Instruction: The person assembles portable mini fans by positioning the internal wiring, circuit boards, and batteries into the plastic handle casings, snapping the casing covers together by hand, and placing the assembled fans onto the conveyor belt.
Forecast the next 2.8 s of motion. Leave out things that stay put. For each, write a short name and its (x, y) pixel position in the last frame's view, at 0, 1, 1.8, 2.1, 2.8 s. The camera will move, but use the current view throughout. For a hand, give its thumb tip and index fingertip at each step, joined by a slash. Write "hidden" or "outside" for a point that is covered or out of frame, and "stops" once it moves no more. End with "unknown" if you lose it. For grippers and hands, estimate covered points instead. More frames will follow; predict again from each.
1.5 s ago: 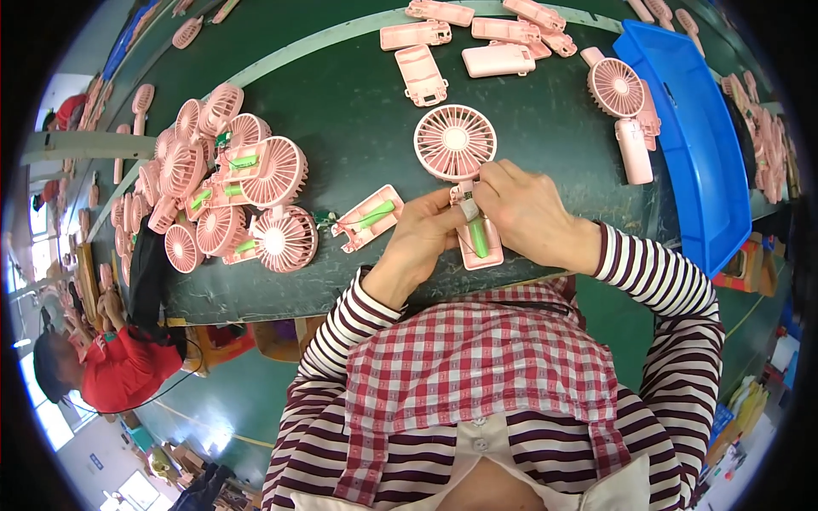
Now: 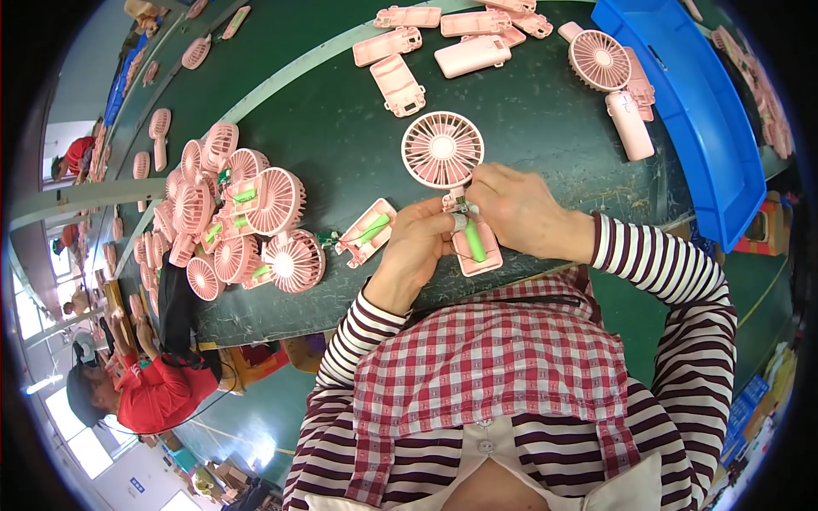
pink mini fan with open handle and green battery: (452, 185) (428, 170) (409, 158) (407, 158) (427, 176)
small pointed metal tool: hidden hidden (460, 138) (460, 141) (499, 78)
left hand: (455, 216)/(471, 204) (448, 188)/(456, 175) (434, 174)/(434, 157) (431, 174)/(431, 155) (444, 191)/(455, 184)
right hand: (482, 217)/(480, 200) (473, 203)/(467, 177) (456, 193)/(462, 141) (460, 195)/(467, 143) (508, 101)/(502, 77)

